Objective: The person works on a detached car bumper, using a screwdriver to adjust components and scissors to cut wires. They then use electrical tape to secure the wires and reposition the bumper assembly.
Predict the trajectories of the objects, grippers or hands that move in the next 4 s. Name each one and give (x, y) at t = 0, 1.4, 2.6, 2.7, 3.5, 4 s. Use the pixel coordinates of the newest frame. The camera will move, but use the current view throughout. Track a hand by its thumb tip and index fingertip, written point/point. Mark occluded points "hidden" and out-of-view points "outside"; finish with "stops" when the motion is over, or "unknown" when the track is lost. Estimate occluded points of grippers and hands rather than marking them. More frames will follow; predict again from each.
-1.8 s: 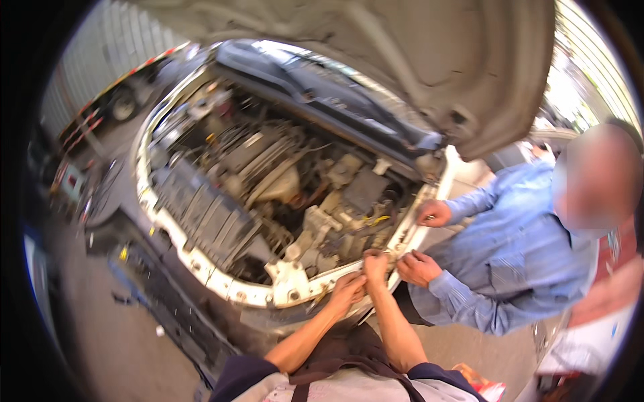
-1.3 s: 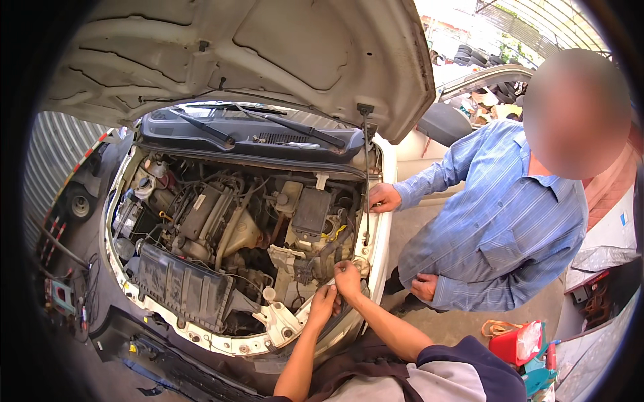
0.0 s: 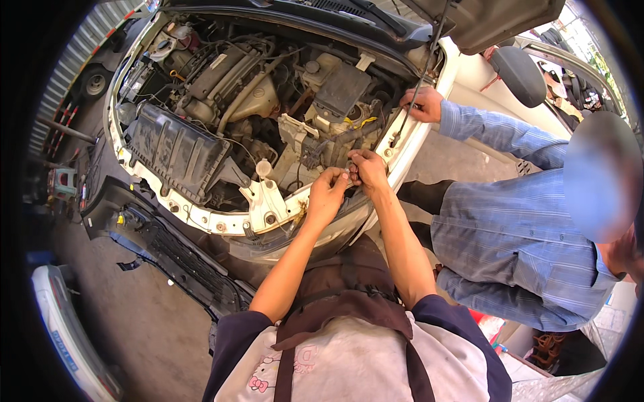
thin red and black electrical wire: (351, 173) (344, 174) (388, 145) (390, 147) (387, 148) (392, 144)
left hand: (346, 174)/(347, 176) (342, 178)/(336, 177) (378, 150)/(377, 140) (380, 151)/(380, 140) (351, 126)/(353, 149) (289, 213)/(296, 233)
right hand: (354, 155)/(348, 155) (347, 156)/(344, 157) (379, 147)/(373, 146) stops

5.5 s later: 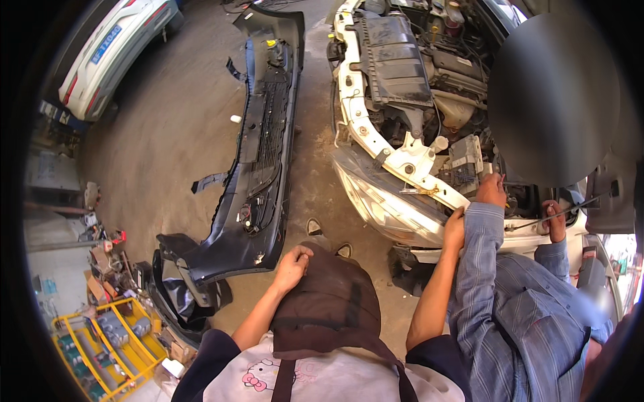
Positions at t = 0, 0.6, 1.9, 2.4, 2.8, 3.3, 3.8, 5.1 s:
thin red and black electrical wire: hidden hidden (494, 179) (503, 174) (502, 182) (505, 187) (508, 186) (519, 197)
left hand: (308, 256)/(313, 256) (265, 264)/(271, 263) (272, 242)/(276, 244) (289, 223)/(294, 224) (288, 231)/(293, 232) (291, 232)/(295, 233) (296, 231)/(300, 232) (293, 237)/(298, 238)
right hand: (463, 205)/(471, 202) (335, 250)/(337, 244) (494, 175)/(496, 174) (500, 173)/(500, 172) (500, 183)/(500, 180) (506, 189)/(506, 187) (507, 188)/(504, 185) (430, 174)/(429, 183)

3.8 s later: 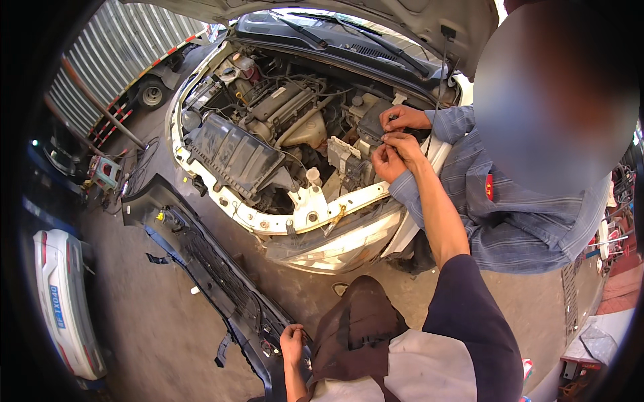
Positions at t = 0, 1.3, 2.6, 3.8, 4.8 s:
left hand: (298, 329)/(302, 326) (302, 334)/(306, 331) (300, 313)/(303, 312) (386, 161)/(381, 149) (395, 160)/(394, 159)
right hand: (386, 138)/(382, 139) (321, 207)/(329, 211) (393, 162)/(389, 165) (451, 125)/(453, 125) (404, 127)/(411, 125)

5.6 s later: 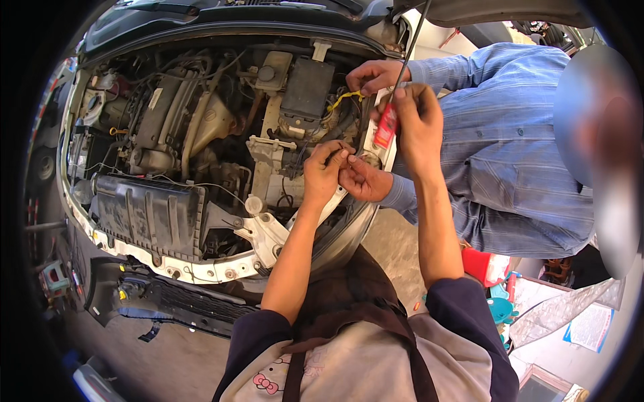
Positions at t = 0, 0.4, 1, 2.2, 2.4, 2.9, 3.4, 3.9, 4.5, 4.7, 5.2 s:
red cigarette lighter: (386, 124) (350, 137) (343, 139) (363, 128) (361, 133) (364, 137) (370, 139) (376, 136) (351, 145) stops
thin red and black electrical wire: (345, 150) (329, 126) (334, 128) (337, 133) (338, 133) (340, 135) (344, 136) (329, 135) (336, 134) (342, 132) (344, 131)
left hand: (345, 151)/(346, 149) (326, 127)/(330, 127) (328, 129)/(328, 122) (333, 132)/(327, 123) (335, 133)/(329, 124) (334, 134)/(330, 126) (337, 136)/(331, 129) (326, 135)/(322, 129) (332, 136)/(334, 138) (338, 135)/(337, 136) (341, 134)/(338, 134)
right hand: (388, 90)/(393, 97) (351, 119)/(347, 128) (347, 122)/(346, 128) (349, 121)/(347, 126) (342, 130)/(343, 133) (344, 132)/(344, 134) (357, 129)/(358, 131) (356, 131)/(359, 132) (356, 128)/(353, 138) (358, 127)/(354, 133) (357, 125)/(355, 131)

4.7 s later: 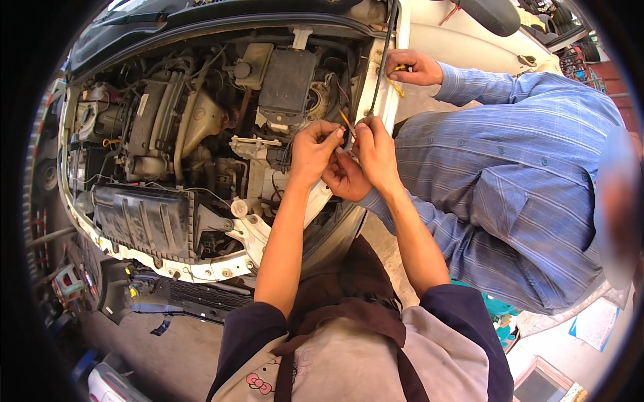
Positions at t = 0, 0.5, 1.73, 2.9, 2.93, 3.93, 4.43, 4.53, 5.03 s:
red cigarette lighter: (354, 139) (353, 139) (358, 137) (382, 129) (393, 126) (382, 144) (373, 163) (373, 166) (367, 161)
thin red and black electrical wire: (344, 129) (347, 128) (344, 131) (343, 136) (343, 136) (343, 149) (343, 156) (343, 158) (344, 151)
left hand: (341, 131)/(340, 132) (344, 131)/(342, 131) (340, 130)/(343, 136) (340, 135)/(340, 141) (339, 135)/(339, 141) (338, 147)/(338, 148) (340, 158)/(339, 154) (340, 161)/(339, 155) (341, 156)/(339, 147)
right hand: (362, 124)/(359, 129) (362, 122)/(362, 127) (362, 120)/(359, 128) (362, 118)/(360, 122) (374, 113)/(370, 119) (355, 138)/(360, 129) (352, 161)/(355, 154) (350, 164)/(353, 155) (347, 158)/(351, 152)

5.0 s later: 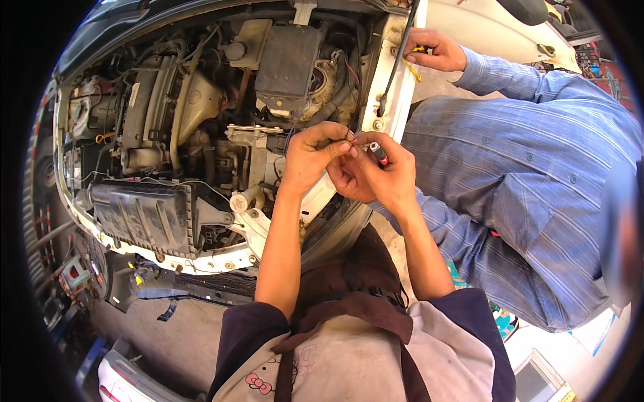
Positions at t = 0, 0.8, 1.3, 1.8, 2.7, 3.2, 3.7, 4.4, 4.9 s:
red cigarette lighter: (379, 155) (390, 111) (375, 121) (372, 123) (368, 125) (371, 125) (369, 125) (371, 124) (386, 118)
thin red and black electrical wire: (353, 142) (360, 113) (358, 109) (359, 108) (357, 109) (356, 105) (356, 108) (358, 109) (356, 118)
left hand: (349, 147)/(347, 137) (353, 121)/(351, 115) (351, 118)/(348, 113) (351, 118)/(349, 113) (347, 116)/(348, 112) (348, 114)/(349, 112) (352, 115)/(349, 112) stops
right hand: (356, 151)/(361, 143) (372, 106)/(370, 111) (381, 104)/(374, 114) (379, 105)/(371, 114) (376, 106)/(371, 117) (377, 107)/(372, 119) (375, 108)/(371, 118) (376, 106)/(371, 115) (360, 117)/(362, 114)

